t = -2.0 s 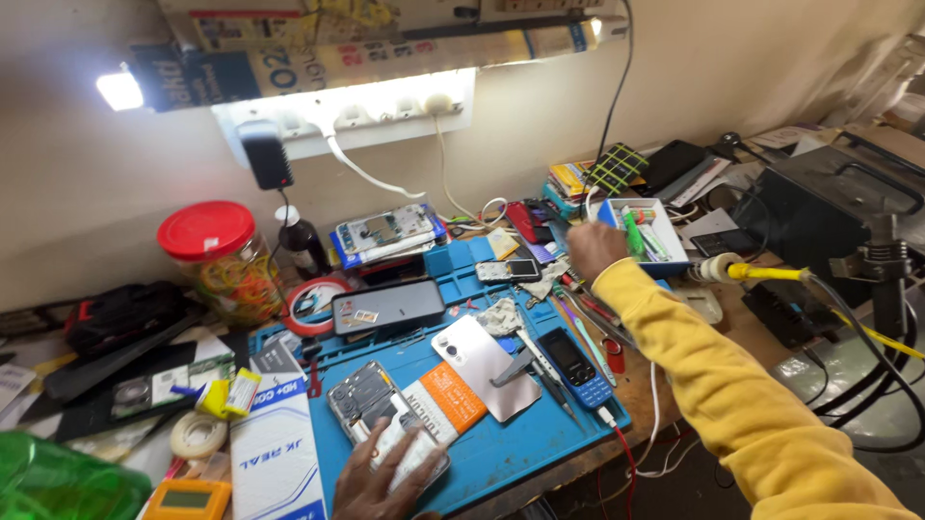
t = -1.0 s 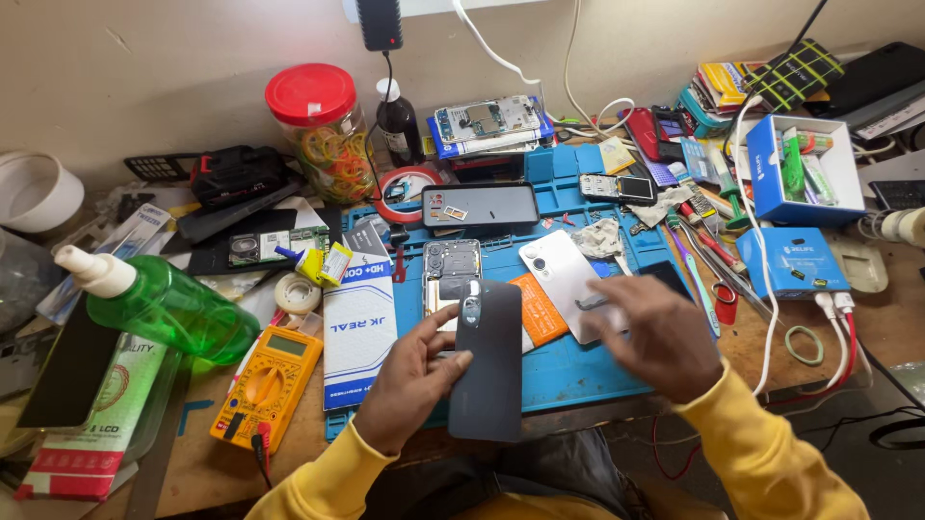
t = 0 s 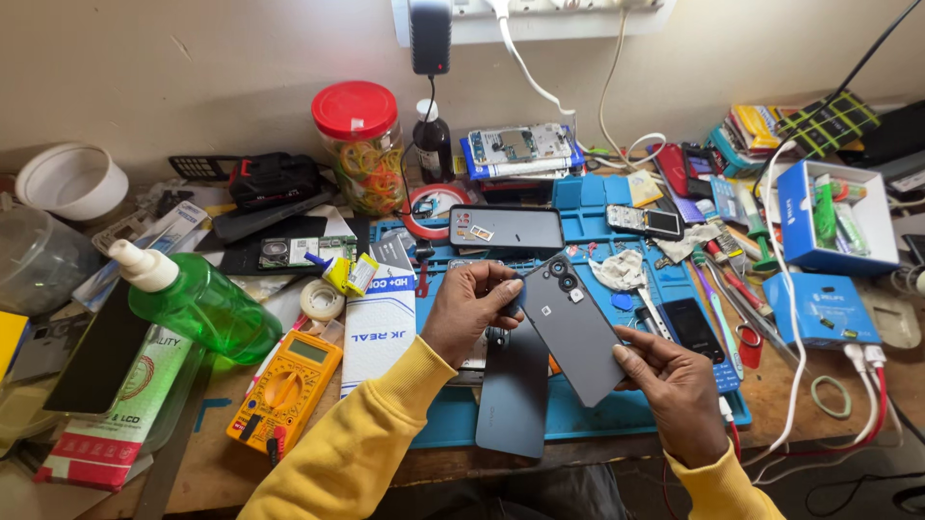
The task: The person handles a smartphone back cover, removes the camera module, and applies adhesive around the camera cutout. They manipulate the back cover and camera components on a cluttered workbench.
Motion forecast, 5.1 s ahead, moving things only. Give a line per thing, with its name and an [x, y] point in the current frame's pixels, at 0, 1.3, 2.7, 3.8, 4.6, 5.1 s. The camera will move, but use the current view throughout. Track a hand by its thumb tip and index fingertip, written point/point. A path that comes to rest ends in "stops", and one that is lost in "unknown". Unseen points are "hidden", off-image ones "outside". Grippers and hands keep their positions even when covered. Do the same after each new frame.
silver-pink phone back cover with grey inner side: [574, 329] [546, 331] [552, 344] [557, 344] [554, 288] [549, 288]
left hand: [517, 282]/[523, 282] [529, 305]/[537, 309] [524, 305]/[539, 318] [524, 307]/[535, 302] [500, 299]/[530, 302] [497, 295]/[525, 300]
right hand: [620, 354]/[614, 331] [565, 316]/[561, 296] [556, 311]/[555, 297] [584, 322]/[574, 304] [535, 334]/[535, 305] [529, 333]/[529, 307]

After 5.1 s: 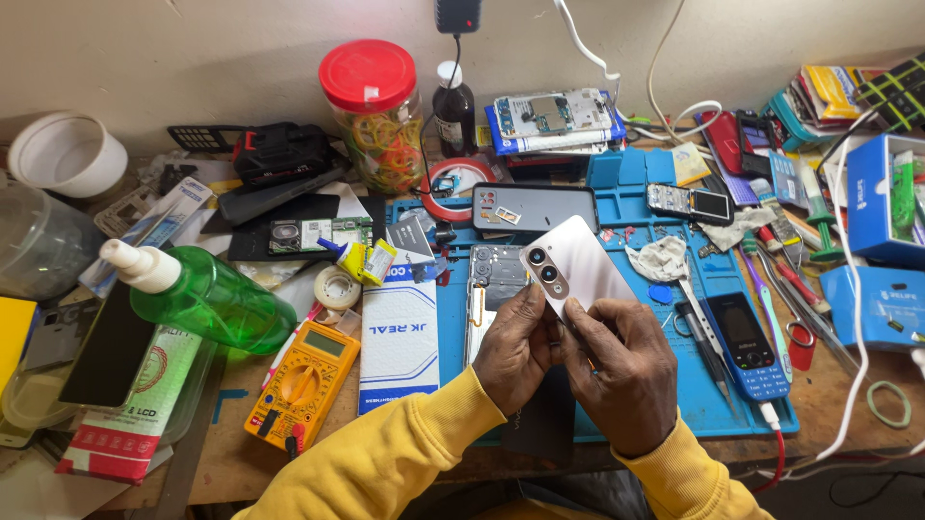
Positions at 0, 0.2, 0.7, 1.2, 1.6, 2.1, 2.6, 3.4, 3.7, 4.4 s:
silver-pink phone back cover with grey inner side: [581, 272] [581, 270] [385, 182] [392, 178] [367, 187] [401, 167] [575, 276] [576, 319] [577, 325] [579, 309]
dark blue glossy phone back cover: [542, 415] [542, 415] [531, 367] [614, 307] stops
opened smartphone body with exposed battery: [496, 299] [496, 299] [496, 299] [496, 299] [516, 303] [442, 335] [400, 299] stops
left hand: [530, 284]/[561, 290] [533, 287]/[566, 294] [339, 196]/[353, 175] [345, 200]/[354, 175] [327, 184]/[331, 162] [343, 167]/[340, 116] [551, 248]/[552, 236] [536, 255]/[547, 264] [531, 254]/[542, 271] [545, 265]/[552, 267]
right hand: [567, 328]/[569, 300] [567, 330]/[569, 300] [493, 440]/[523, 354] [545, 373]/[570, 316] [491, 366]/[507, 290] [442, 398]/[439, 320] [651, 311]/[653, 284] [591, 289]/[589, 246] [592, 289]/[584, 250] [603, 274]/[601, 236]

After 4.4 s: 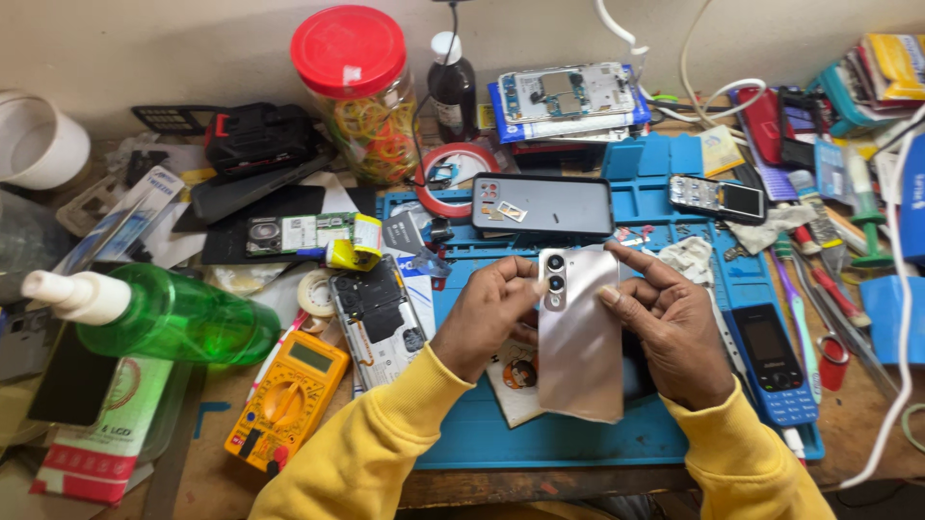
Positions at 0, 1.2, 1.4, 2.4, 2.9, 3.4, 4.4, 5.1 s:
silver-pink phone back cover with grey inner side: [580, 332] [551, 312] [553, 309] [522, 294] [520, 296] [518, 321] [521, 332] [532, 335]
left hand: [543, 282]/[551, 282] [511, 255]/[526, 263] [512, 254]/[527, 264] [522, 268]/[536, 224] [475, 250]/[541, 232] [503, 255]/[517, 253] [510, 259]/[526, 273] [522, 265]/[529, 285]
right hand: [609, 294]/[610, 246] [560, 258]/[550, 233] [561, 257]/[552, 233] [592, 260]/[553, 240] [567, 253]/[571, 221] [556, 267]/[545, 245] [543, 268]/[541, 250] [547, 266]/[543, 252]

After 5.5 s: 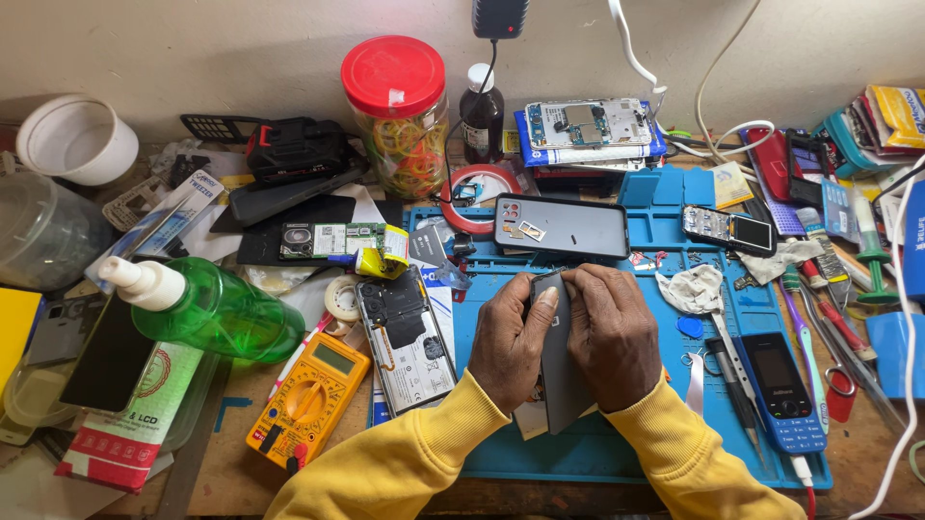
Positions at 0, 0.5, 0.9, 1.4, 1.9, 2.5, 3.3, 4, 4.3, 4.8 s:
silver-pink phone back cover with grey inner side: [561, 351] [566, 352] [561, 347] [556, 348] [572, 346] [561, 348] [462, 288] [496, 291] [516, 283] [548, 270]
dark blue glossy phone back cover: [627, 385] [627, 385] [627, 385] [627, 385] [627, 385] [627, 385] [627, 385] [652, 387] [457, 394] [453, 377]
left hand: [554, 290]/[551, 307] [554, 289]/[553, 296] [552, 299]/[552, 296] [552, 298]/[556, 292] [559, 293]/[566, 301] [554, 285]/[557, 291] [419, 231]/[464, 197] [411, 233]/[483, 185] [416, 234]/[488, 187] [430, 238]/[492, 198]
right hand: [571, 287]/[571, 272] [579, 281]/[576, 269] [568, 278]/[564, 276] [571, 290]/[564, 273] [580, 272]/[577, 263] [573, 282]/[577, 267] [574, 389]/[559, 370] [639, 391]/[705, 311] [505, 385]/[549, 306] [508, 377]/[549, 299]

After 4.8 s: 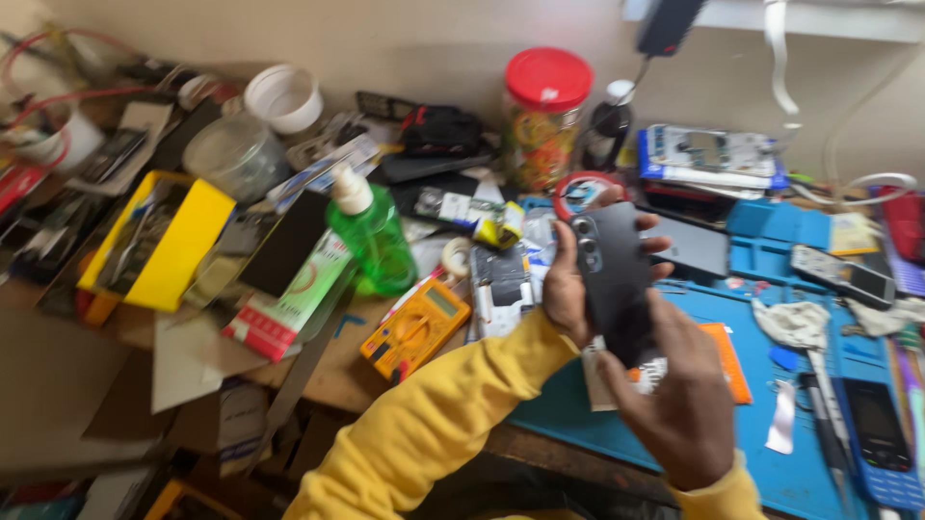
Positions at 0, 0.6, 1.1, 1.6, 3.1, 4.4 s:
silver-pink phone back cover with grey inner side: [647, 272] [685, 267] stops
dark blue glossy phone back cover: [617, 285] [691, 273] [632, 320] [498, 302] [623, 263] [641, 264]
left hand: [552, 223]/[615, 199] [676, 268]/[657, 211] [470, 241]/[483, 226] [465, 238]/[470, 227] [599, 210]/[609, 182] [635, 263]/[641, 227]
right hand: [602, 355]/[655, 292] [709, 347]/[734, 296] [639, 393]/[671, 338] [475, 367]/[510, 326] [657, 314]/[643, 284] [668, 302]/[660, 281]

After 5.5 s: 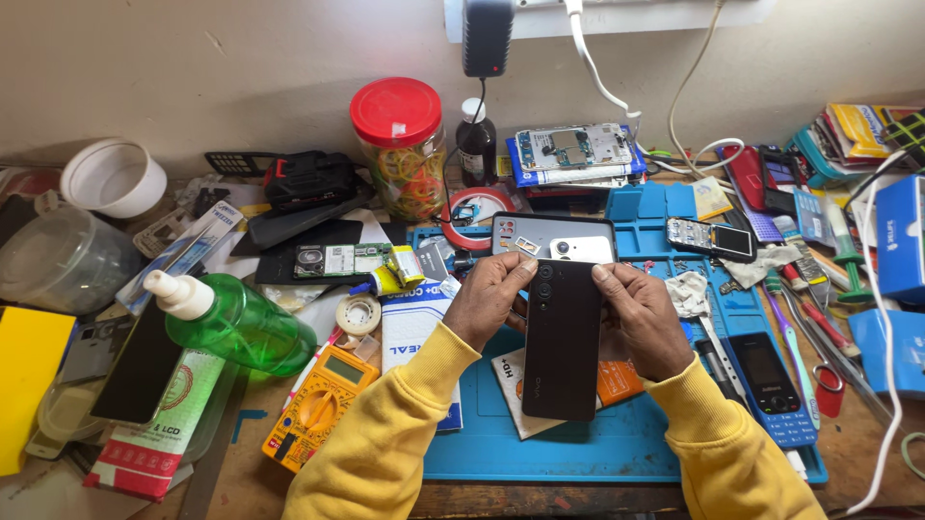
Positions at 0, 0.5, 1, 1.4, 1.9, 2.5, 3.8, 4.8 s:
dark blue glossy phone back cover: [562, 339] [560, 340] [578, 291] [565, 260] [569, 250] [559, 253] [650, 312] [650, 355]
opened smartphone body with exposed battery: hidden hidden hidden hidden hidden hidden [404, 375] [414, 356]
left hand: [532, 258]/[545, 280] [530, 253]/[542, 279] [550, 275]/[557, 282] [548, 272]/[553, 267] [557, 297]/[555, 270] [509, 240]/[563, 239] [385, 341]/[396, 310] [545, 353]/[540, 352]
right hand: [598, 271]/[579, 285] [596, 275]/[580, 289] [599, 273]/[584, 270] [593, 308]/[578, 279] [599, 300]/[587, 271] [581, 321]/[570, 279] [673, 403]/[661, 332] [656, 446]/[689, 373]

